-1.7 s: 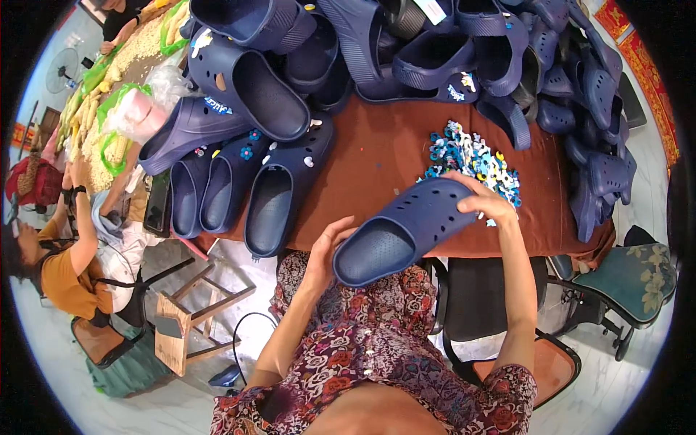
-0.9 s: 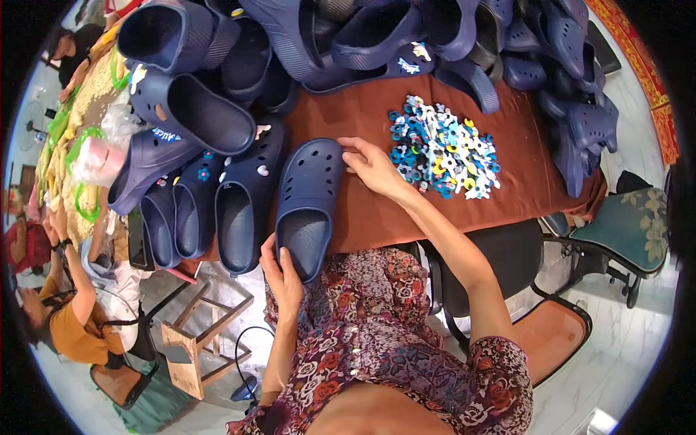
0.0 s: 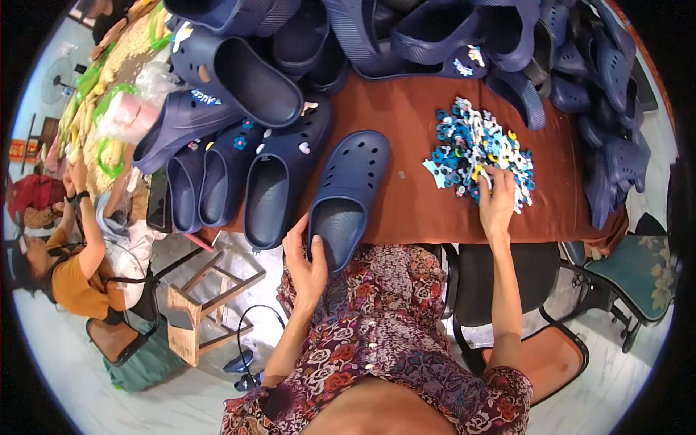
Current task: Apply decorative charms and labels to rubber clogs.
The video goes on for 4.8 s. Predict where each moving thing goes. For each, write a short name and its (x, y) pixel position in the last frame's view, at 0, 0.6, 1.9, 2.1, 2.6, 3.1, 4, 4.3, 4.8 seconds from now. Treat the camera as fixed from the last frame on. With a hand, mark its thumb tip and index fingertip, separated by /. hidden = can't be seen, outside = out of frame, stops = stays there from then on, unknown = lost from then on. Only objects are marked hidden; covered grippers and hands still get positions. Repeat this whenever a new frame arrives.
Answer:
navy rubber clog: (348, 199) (350, 192) hidden hidden (337, 216) (341, 217) stops
white cartoon dog charm: (480, 172) (422, 164) (378, 172) (379, 174) (376, 176) (370, 174) (378, 174) (377, 174) (373, 171)
left hand: (315, 239)/(307, 218) (339, 190)/(345, 181) unknown
right hand: (485, 179)/(489, 170) (431, 158)/(424, 153) (382, 174)/(384, 163) (383, 176)/(384, 153) (377, 177)/(373, 150) (374, 174)/(375, 152) (374, 188)/(382, 161) stops

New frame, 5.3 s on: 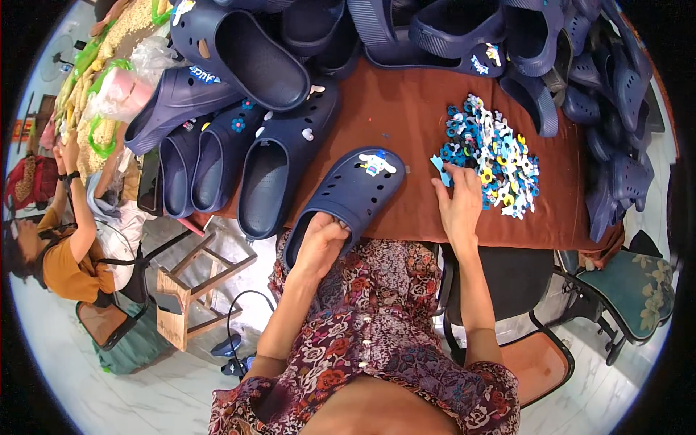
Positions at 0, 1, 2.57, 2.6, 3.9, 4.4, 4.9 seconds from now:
white cartoon dog charm: (377, 163) (378, 165) (384, 174) (385, 174) (400, 187) (394, 172) (392, 169)
blue Alice label charm: (440, 170) (372, 209) (381, 207) (382, 207) (391, 216) (384, 210) (383, 209)
yellow heart charm: hidden hidden hidden hidden (487, 174) (425, 201) hidden
left hand: (344, 227)/(350, 199) (360, 210)/(362, 199) (376, 212)/(364, 193) (377, 213)/(365, 193) (382, 220)/(368, 200) (353, 200)/(366, 192) (351, 200)/(366, 193)
right hand: (440, 180)/(447, 167) (388, 200)/(383, 193) (385, 209)/(383, 197) (386, 209)/(384, 198) (486, 178)/(494, 176) (430, 202)/(434, 194) (393, 199)/(397, 188)

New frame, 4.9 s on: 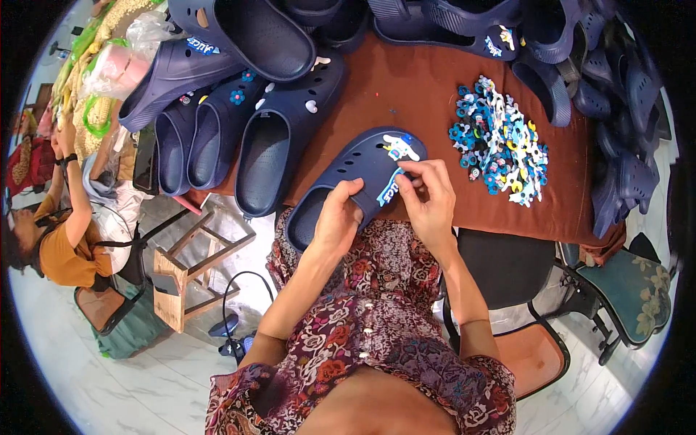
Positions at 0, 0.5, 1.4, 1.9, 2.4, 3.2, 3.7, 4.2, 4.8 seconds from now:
navy rubber clog: (355, 185) (357, 186) (359, 184) (364, 185) (363, 186) (362, 188) (362, 184) (362, 177) (359, 171)
white cartoon dog charm: (399, 147) (394, 144) (393, 139) (407, 147) (433, 160) (428, 170) (422, 172) (408, 152) (401, 139)
yellow heart charm: hidden hidden (429, 177) (442, 180) (386, 177) (374, 184) (365, 184) (354, 171) (350, 160)
left hand: (355, 178)/(371, 171) (377, 191)/(371, 171) (345, 178)/(362, 167) (336, 182)/(357, 170) (363, 192)/(380, 185) (376, 187)/(372, 175) (364, 182)/(361, 172) (349, 167)/(354, 164) (343, 154)/(352, 152)
right hand: (400, 178)/(404, 167) (403, 171)/(406, 167) (439, 178)/(440, 168) (440, 183)/(448, 178) (394, 187)/(393, 176) (389, 196)/(390, 185) (383, 210)/(381, 201) (423, 190)/(433, 176) (424, 153)/(433, 139)

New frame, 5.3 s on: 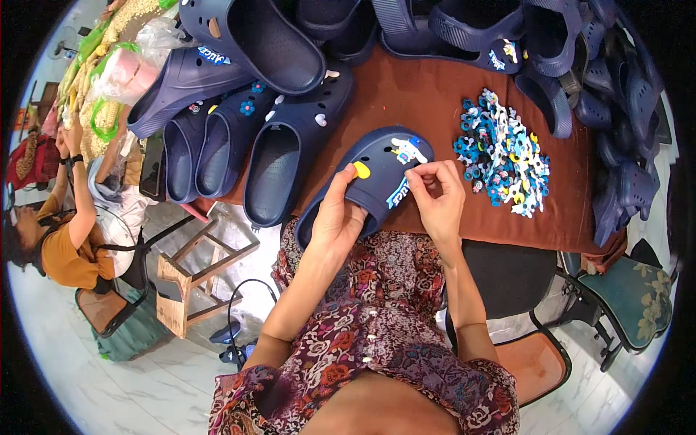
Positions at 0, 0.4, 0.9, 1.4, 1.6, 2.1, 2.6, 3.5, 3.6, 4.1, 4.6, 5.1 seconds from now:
navy rubber clog: (364, 185) (363, 180) (379, 169) (398, 130) (437, 115) (601, 105) (599, 49) (596, 74) stops
navy rubber clog: (638, 187) (638, 187) (638, 187) (638, 187) (638, 187) (638, 187) (638, 187) (638, 187) (638, 187) (637, 189) (612, 190) (452, 214)
white cartoon dog charm: (408, 150) (404, 145) (399, 130) (412, 76) (448, 52) (625, 63) (595, 8) hidden hidden hidden hidden hidden
blue Alice label charm: (399, 192) (398, 184) (403, 169) (423, 127) (465, 104) (632, 106) hidden hidden hidden hidden hidden hidden
yellow heart charm: (361, 170) (358, 164) (358, 160) (372, 122) (411, 109) (602, 89) (602, 27) (599, 50) stops
left hand: (350, 165)/(359, 163) (348, 160)/(358, 158) (348, 159)/(362, 154) (355, 120)/(378, 114) (392, 122)/(432, 122) (426, 183)/(432, 172) (417, 186)/(426, 179) (411, 180)/(420, 178) (409, 178)/(418, 176) (409, 180)/(418, 178) (414, 180)/(424, 177) (323, 187)/(356, 171)
right hand: (410, 174)/(416, 173) (409, 166)/(418, 162) (373, 235)/(399, 199) (375, 223)/(398, 193) (426, 213)/(447, 187) (587, 177)/(579, 157) (615, 92)/(601, 86) (602, 171)/(593, 171) (614, 184)/(598, 182) (623, 189)/(610, 187) (586, 245)/(580, 224) (520, 209)/(508, 182)

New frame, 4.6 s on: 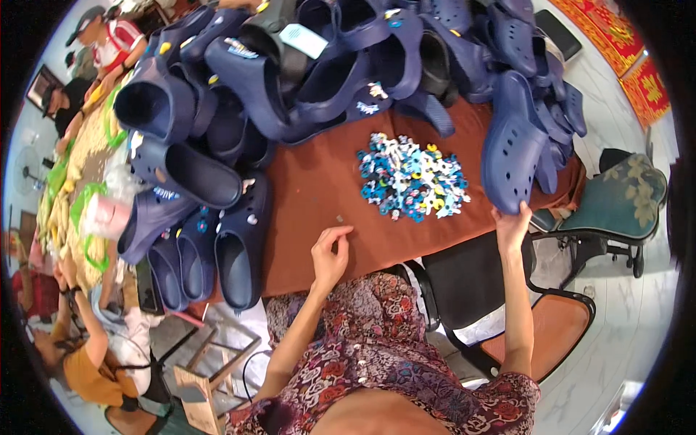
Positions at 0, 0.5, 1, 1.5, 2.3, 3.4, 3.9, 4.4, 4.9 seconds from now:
navy rubber clog: (512, 144) (357, 249) (318, 239) (317, 240) (322, 226) (291, 251) (288, 249) stops
white cartoon dog charm: hidden hidden hidden hidden (466, 192) (331, 210) (320, 209) (325, 201) (328, 201)
left hand: (343, 235)/(349, 229) (274, 267)/(295, 247) (312, 303)/(312, 295) (310, 301)/(300, 302) (344, 275)/(335, 250) (305, 246)/(316, 236) (316, 244)/(324, 227) (323, 252)/(328, 231) (325, 257)/(332, 240)
right hand: (525, 202)/(513, 188) (441, 212)/(426, 197) (312, 170)/(318, 159) (374, 190)/(372, 181) (465, 202)/(468, 190) (340, 209)/(332, 201) (331, 220)/(321, 205) (331, 203)/(332, 191) (329, 204)/(341, 197)

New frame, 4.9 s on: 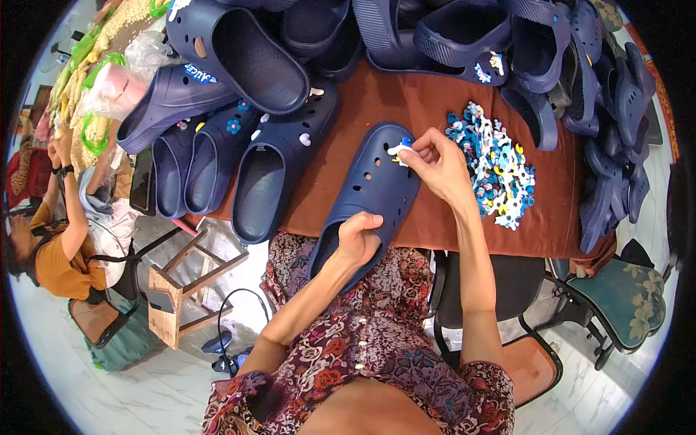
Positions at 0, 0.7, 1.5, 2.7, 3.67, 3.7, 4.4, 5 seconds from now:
blue flower charm: hidden hidden hidden hidden hidden hidden (478, 210) (436, 212)
left hand: (375, 216)/(388, 198) (370, 221)/(382, 190) (372, 214)/(386, 192) (372, 206)/(382, 178) (364, 194)/(374, 174) (362, 194)/(373, 174) (356, 222)/(369, 195) (385, 229)/(381, 203)
right hand: (401, 155)/(415, 153) (407, 149)/(417, 129) (400, 154)/(405, 131) (400, 147)/(407, 139) (414, 164)/(417, 152) (421, 170)/(424, 159) (473, 214)/(485, 210) (445, 210)/(440, 205)

